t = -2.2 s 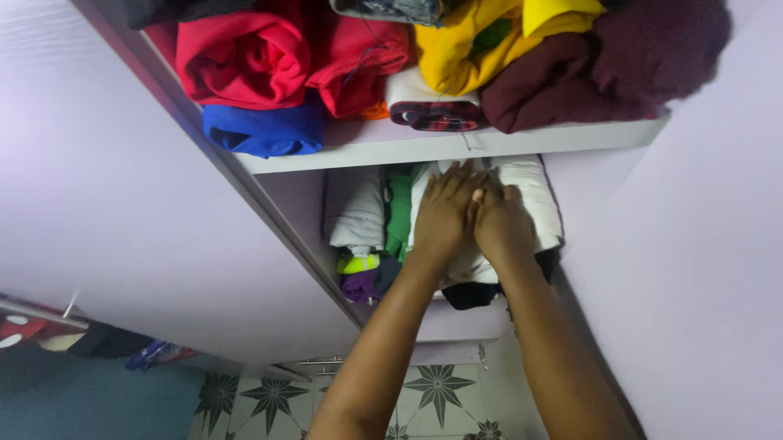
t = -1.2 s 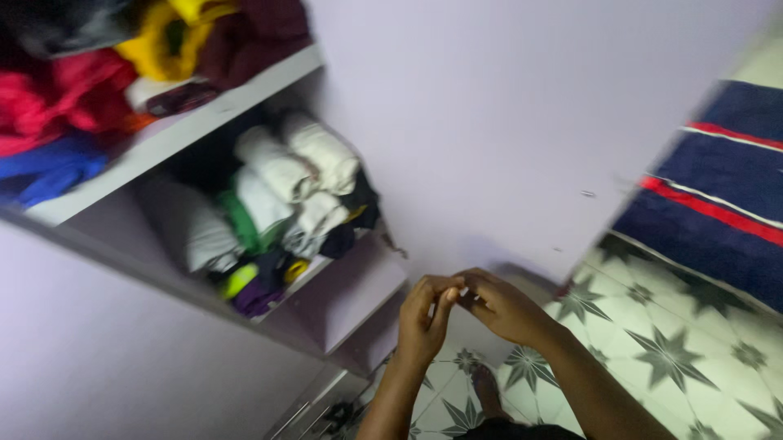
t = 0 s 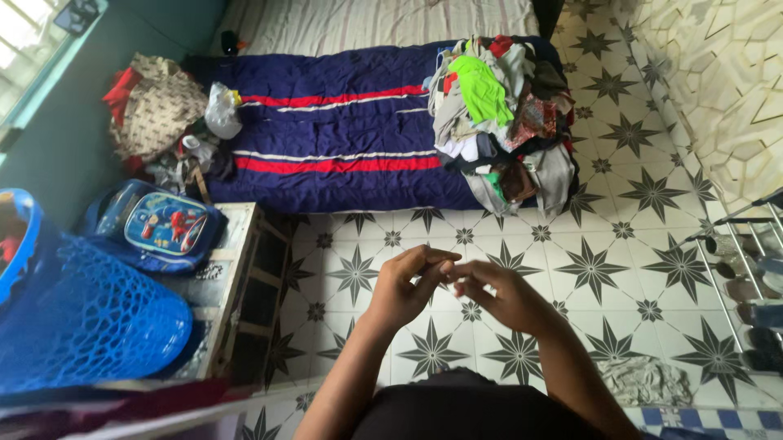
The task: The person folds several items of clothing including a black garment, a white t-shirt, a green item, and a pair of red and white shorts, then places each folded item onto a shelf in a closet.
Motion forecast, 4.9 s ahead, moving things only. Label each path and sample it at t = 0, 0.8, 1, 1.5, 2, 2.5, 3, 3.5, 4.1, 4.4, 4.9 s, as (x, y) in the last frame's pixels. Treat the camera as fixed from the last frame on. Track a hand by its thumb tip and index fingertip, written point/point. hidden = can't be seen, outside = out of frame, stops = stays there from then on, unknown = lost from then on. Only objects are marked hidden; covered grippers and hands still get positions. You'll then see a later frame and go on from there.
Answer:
neon green garment: (482, 89) (482, 89) (482, 89) (482, 89) (484, 92) (473, 24) (429, 18) (406, 42) (401, 74) (413, 68) (405, 67)
left hand: (445, 263)/(449, 259) (447, 137)/(451, 136) (436, 117)/(440, 116) (426, 87)/(428, 84) (462, 57)/(463, 51) (459, 50)/(459, 46) (417, 58)/(407, 58) (362, 121)/(350, 117) (326, 136)/(364, 111) (346, 117)/(350, 115) (345, 108)/(349, 109)
right hand: (459, 290)/(447, 271) (485, 187)/(476, 171) (474, 162)/(466, 148) (506, 118)/(504, 117) (499, 122)/(504, 126) (477, 44)/(472, 52) (414, 28)/(411, 36) (422, 8)/(419, 14) (437, 22)/(430, 29) (451, 30)/(445, 36) (428, 49)/(420, 61)

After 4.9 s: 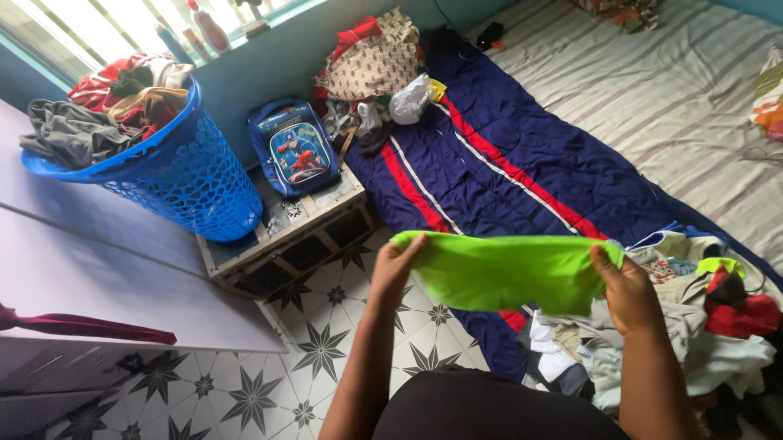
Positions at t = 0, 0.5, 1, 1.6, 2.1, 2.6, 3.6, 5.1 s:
neon green garment: (511, 270) (543, 250) (549, 246) (537, 267) (518, 247) (491, 291) (516, 262) (370, 297)
left hand: (423, 236)/(432, 236) (414, 229)/(419, 227) (421, 226)/(426, 224) (413, 227)/(416, 210) (513, 272)/(495, 225) (477, 285)/(487, 251) (512, 248)/(506, 216) (358, 315)/(351, 300)
right hand: (601, 251)/(584, 249) (657, 229)/(635, 220) (673, 233)/(661, 222) (647, 246)/(659, 222) (519, 302)/(503, 254) (526, 293)/(526, 275) (557, 250)/(548, 228) (415, 315)/(406, 305)

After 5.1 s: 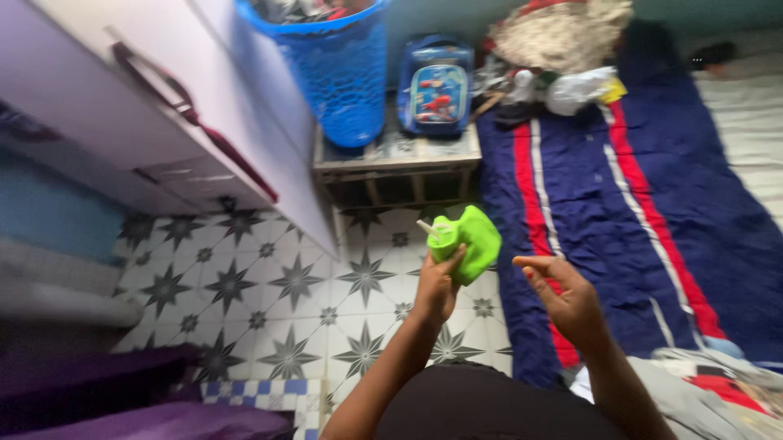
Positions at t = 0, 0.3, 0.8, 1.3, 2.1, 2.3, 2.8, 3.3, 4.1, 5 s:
neon green garment: (467, 242) (392, 256) (287, 283) (215, 263) (131, 233) (124, 226) (196, 204) (252, 159) (250, 151) (265, 145)
left hand: (461, 248)/(458, 233) (384, 265)/(383, 244) (273, 286)/(275, 267) (185, 252)/(200, 249) (98, 232)/(112, 224) (98, 222)/(107, 217) (115, 216)/(112, 214) (124, 208)/(138, 209) (121, 210)/(136, 213) (145, 217)/(158, 217)
right hand: (526, 273)/(519, 261) (397, 278)/(402, 241) (291, 277)/(287, 257) (222, 263)/(211, 241) (144, 227)/(148, 230) (131, 222)/(143, 227) (197, 198)/(202, 202) (245, 153)/(253, 150) (233, 172)/(237, 159) (214, 201)/(227, 199)

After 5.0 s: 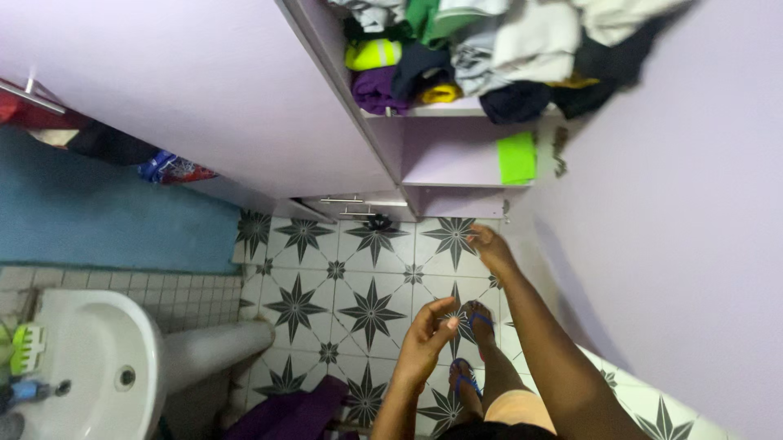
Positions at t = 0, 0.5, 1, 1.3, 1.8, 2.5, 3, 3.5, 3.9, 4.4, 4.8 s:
left hand: (458, 321)/(451, 302) (618, 410)/(617, 388) outside outside outside outside outside outside outside outside outside
right hand: (467, 238)/(471, 228) (595, 350)/(573, 319) outside outside outside outside outside outside outside outside outside

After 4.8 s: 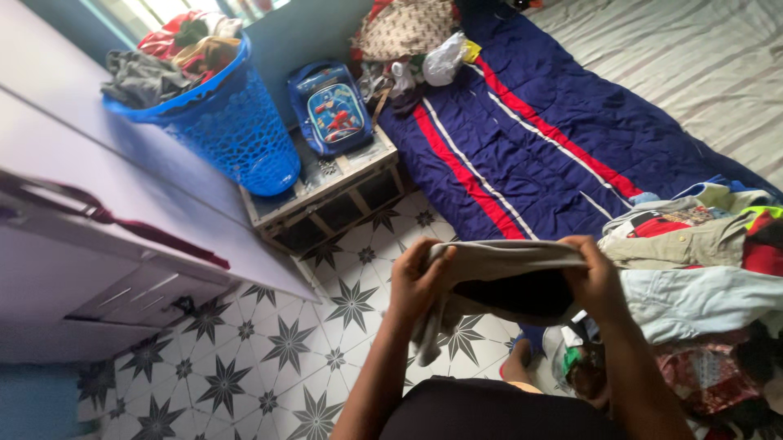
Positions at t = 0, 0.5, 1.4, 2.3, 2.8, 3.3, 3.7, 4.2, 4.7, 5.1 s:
light grey garment: (495, 279) (499, 290) (528, 297) (501, 293) (504, 301) (531, 264) (568, 231) (574, 243) (595, 223) (603, 219)
left hand: (451, 254)/(447, 250) (429, 289)/(422, 283) (497, 282)/(503, 279) (517, 307)/(515, 290) (525, 314)/(518, 294) (501, 332)/(502, 310) (469, 296)/(468, 288) (428, 286)/(444, 261) (496, 284)/(490, 266) (497, 271)/(479, 250)
right hand: (560, 258)/(563, 246) (561, 249)/(546, 219) (577, 275)/(567, 263) (520, 344)/(489, 293) (545, 282)/(509, 291) (544, 278)/(546, 241) (610, 237)/(602, 201) (684, 209)/(661, 181) (677, 214)/(663, 178) (666, 218)/(669, 187)

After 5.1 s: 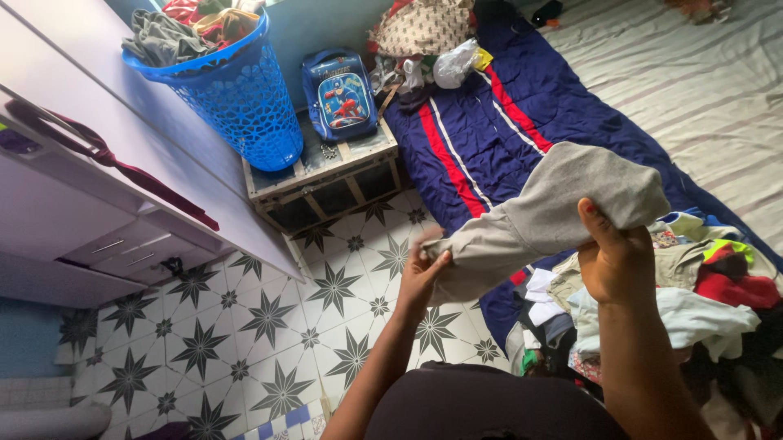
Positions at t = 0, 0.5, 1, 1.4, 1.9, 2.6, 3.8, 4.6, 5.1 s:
light grey garment: (551, 214) (553, 217) (556, 213) (510, 277) (493, 269) (453, 288) (368, 247) (354, 246) (391, 206)
left hand: (450, 252)/(439, 232) (469, 281)/(462, 263) (485, 295)/(500, 274) (484, 303)/(499, 288) (479, 291)/(492, 271) (445, 274)/(439, 249) (328, 258)/(371, 231) (316, 244)/(357, 216) (351, 215)/(396, 187)
right hand: (587, 207)/(596, 181) (576, 217)/(578, 193) (579, 211)/(577, 192) (552, 179)/(570, 175) (492, 285)/(487, 250) (465, 273)/(453, 257) (362, 277)/(367, 260) (355, 298)/(344, 268) (393, 215)/(396, 204)

